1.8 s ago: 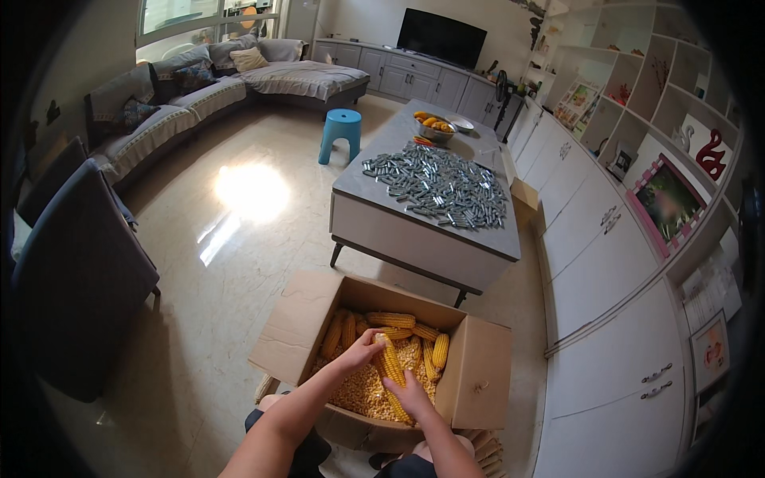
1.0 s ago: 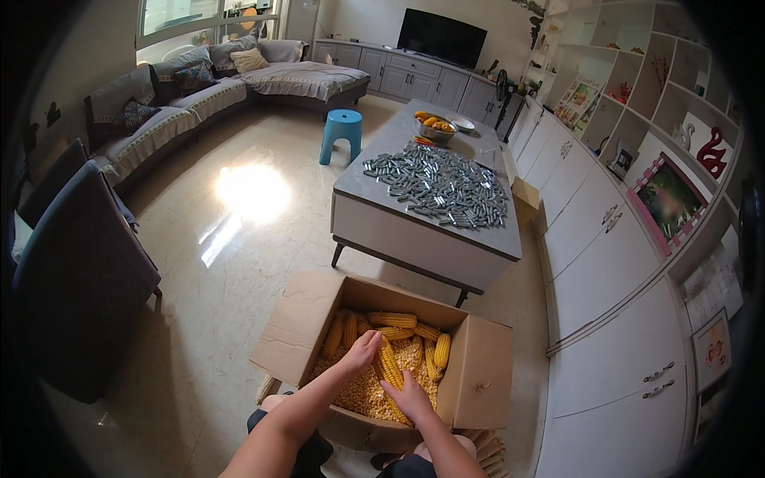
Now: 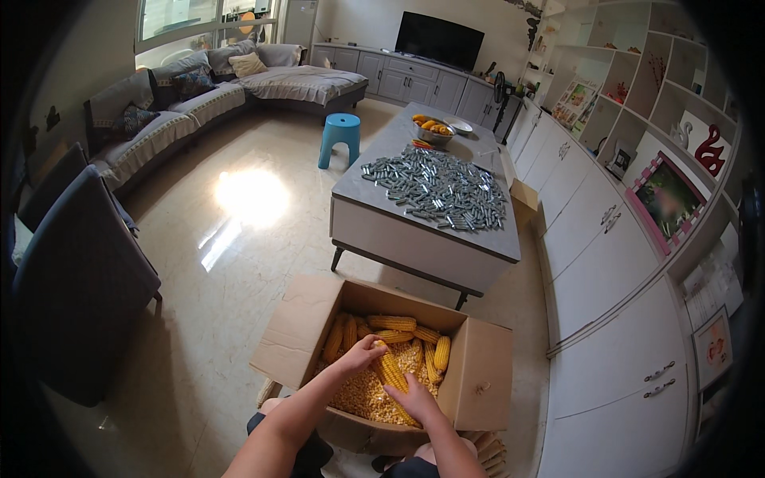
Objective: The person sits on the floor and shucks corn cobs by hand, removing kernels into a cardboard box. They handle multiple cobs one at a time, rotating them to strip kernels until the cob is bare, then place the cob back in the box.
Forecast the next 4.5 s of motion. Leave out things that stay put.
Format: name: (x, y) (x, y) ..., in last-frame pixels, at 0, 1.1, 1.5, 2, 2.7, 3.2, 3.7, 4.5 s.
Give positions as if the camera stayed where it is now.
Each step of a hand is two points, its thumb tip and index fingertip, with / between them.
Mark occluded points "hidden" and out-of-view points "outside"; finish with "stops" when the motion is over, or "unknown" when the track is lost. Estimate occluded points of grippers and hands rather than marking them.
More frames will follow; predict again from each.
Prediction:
left hand: (387, 347)/(386, 342) (383, 351)/(387, 340) (388, 348)/(386, 340) (389, 347)/(384, 340) (390, 348)/(382, 342) (397, 351)/(397, 360) (388, 352)/(404, 372) (394, 361)/(401, 378)
right hand: (386, 386)/(404, 378) (389, 384)/(400, 378) (386, 385)/(401, 380) (384, 387)/(402, 378) (382, 388)/(402, 376) (395, 370)/(397, 372) (413, 349)/(408, 337) (414, 346)/(408, 341)

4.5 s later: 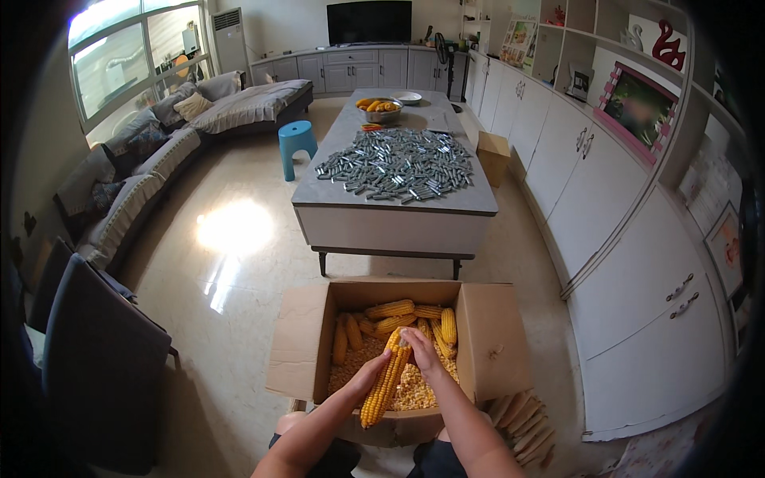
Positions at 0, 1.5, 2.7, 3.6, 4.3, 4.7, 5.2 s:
left hand: (387, 350)/(401, 364) (396, 376)/(383, 359) (392, 379)/(378, 360) (394, 379)/(378, 361) (390, 376)/(371, 359) stops
right hand: (406, 330)/(401, 326) (392, 332)/(387, 326) (395, 331)/(387, 329) (401, 328)/(391, 327) (382, 337)/(386, 322) (388, 335)/(386, 326) (393, 329)/(386, 324)

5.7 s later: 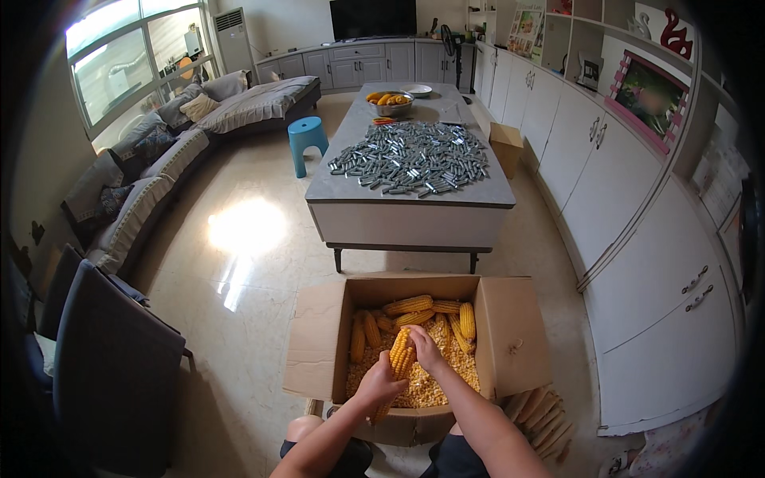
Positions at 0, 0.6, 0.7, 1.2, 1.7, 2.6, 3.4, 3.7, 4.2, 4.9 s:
left hand: (407, 379)/(390, 359) (408, 377)/(394, 357) (410, 375)/(395, 356) (416, 368)/(408, 356) (418, 367)/(407, 357) (415, 365)/(412, 358) stops
right hand: (411, 330)/(403, 329) (417, 327)/(406, 326) (417, 326)/(407, 322) (413, 333)/(413, 323) stops

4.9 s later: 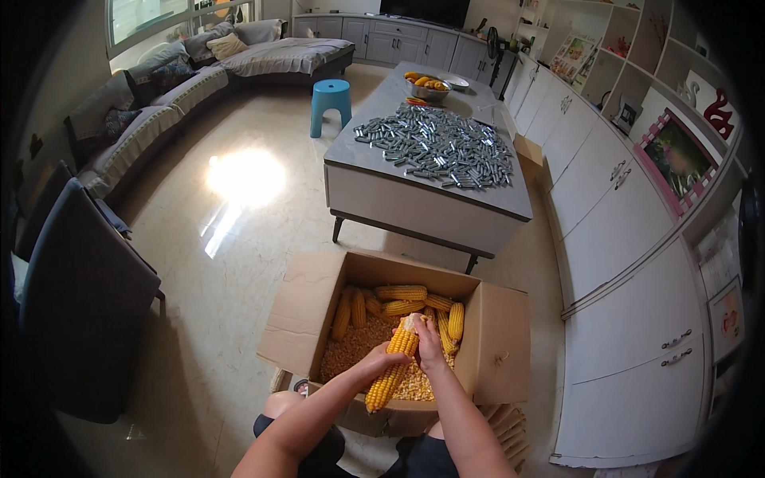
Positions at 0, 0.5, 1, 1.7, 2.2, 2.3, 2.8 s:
left hand: (409, 358)/(409, 354) (407, 355)/(406, 351) (409, 357)/(407, 347) (407, 358)/(396, 340) stops

